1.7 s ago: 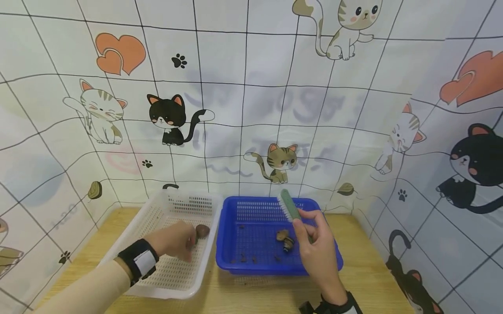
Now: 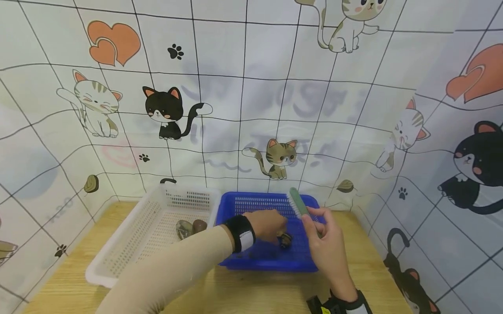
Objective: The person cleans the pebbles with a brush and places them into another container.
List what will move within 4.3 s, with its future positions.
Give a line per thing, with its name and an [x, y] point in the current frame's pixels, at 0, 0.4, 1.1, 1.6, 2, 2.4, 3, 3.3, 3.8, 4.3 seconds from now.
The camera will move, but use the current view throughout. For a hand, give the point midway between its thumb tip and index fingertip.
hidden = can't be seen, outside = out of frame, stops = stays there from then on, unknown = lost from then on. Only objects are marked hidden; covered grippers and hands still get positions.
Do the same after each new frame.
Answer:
green scrub brush: [301, 207] [306, 205] [309, 205] [311, 204] [312, 204] [311, 205] [293, 211] [283, 218] [274, 219] [269, 224]
dark striped pebble: [285, 240] [285, 240] hidden hidden [287, 236] [282, 218] [270, 216] [264, 225] [249, 224] [247, 223]
left hand: [282, 240] [293, 243] [289, 246] [288, 246] [288, 239] [287, 223] [277, 215] [270, 220] [254, 218] [252, 219]
right hand: [308, 213] [313, 212] [316, 211] [318, 211] [318, 211] [317, 210] [300, 218] [290, 223] [281, 225] [275, 228]

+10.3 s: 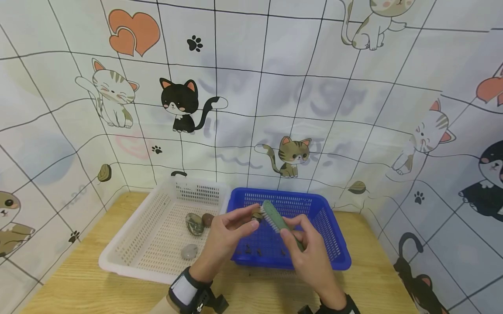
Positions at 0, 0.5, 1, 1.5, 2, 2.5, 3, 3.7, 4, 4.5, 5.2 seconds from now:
green scrub brush: [279, 222] [279, 224] [281, 218] [273, 219] [272, 217] [274, 213] [271, 214] [274, 216] [270, 219] [271, 222] [271, 216]
right hand: [284, 228] [284, 229] [285, 223] [277, 223] stops

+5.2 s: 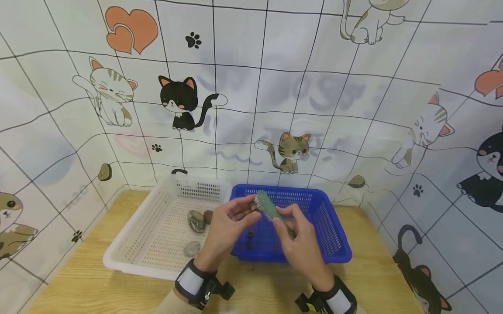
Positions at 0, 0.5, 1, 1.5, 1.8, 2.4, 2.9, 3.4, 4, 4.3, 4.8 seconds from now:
green scrub brush: [273, 212] [271, 212] [268, 212] [277, 215] [274, 213] [273, 213] [271, 214] [266, 216] [272, 209] [286, 210] [288, 212]
dark striped pebble: [255, 208] [257, 212] [257, 213] [254, 206] [257, 212] [258, 216] [257, 220] [252, 219] [259, 217] [259, 215] [247, 216]
left hand: [260, 206] [259, 206] [260, 207] [259, 205] [262, 210] [264, 213] [264, 217] [261, 215] [262, 216] [262, 214] [249, 215]
right hand: [277, 218] [276, 218] [274, 218] [282, 219] [278, 218] [278, 219] [277, 221] [271, 221] [277, 216] [289, 215] [294, 215]

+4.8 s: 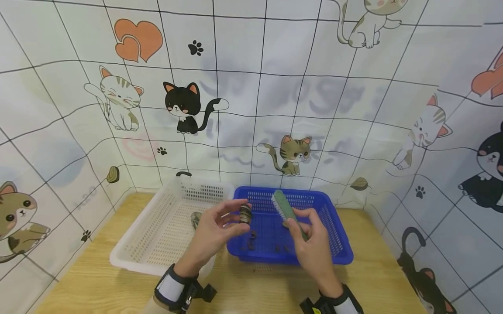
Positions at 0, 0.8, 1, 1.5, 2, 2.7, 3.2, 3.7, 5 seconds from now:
green scrub brush: [288, 212] [291, 212] [290, 211] [290, 211] [293, 210] [297, 208] [301, 206] [309, 202] [312, 201]
dark striped pebble: [245, 215] [210, 209] [204, 212] hidden hidden [183, 236] stops
left hand: [249, 215] [218, 211] [212, 215] [190, 235] [186, 237] [217, 209] [266, 216] [291, 224] unknown
right hand: [293, 216] [295, 215] [296, 216] [296, 216] [298, 214] [302, 213] [308, 211] [316, 208] [319, 208]

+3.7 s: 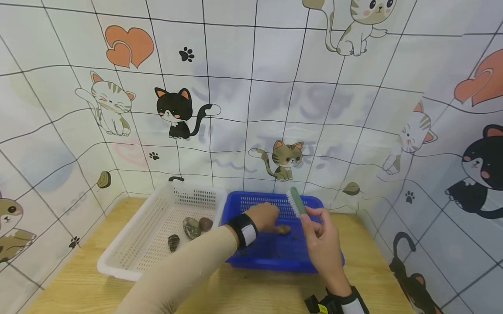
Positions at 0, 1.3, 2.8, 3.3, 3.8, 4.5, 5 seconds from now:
green scrub brush: [299, 207] [302, 206] [291, 210] [280, 218] [264, 229] [265, 226] [261, 226]
tan pebble: [284, 229] hidden [260, 207] [247, 214] [248, 218] [249, 223] [247, 225]
right hand: [306, 213] [309, 212] [298, 216] [285, 223] [270, 233] [271, 230] [265, 229]

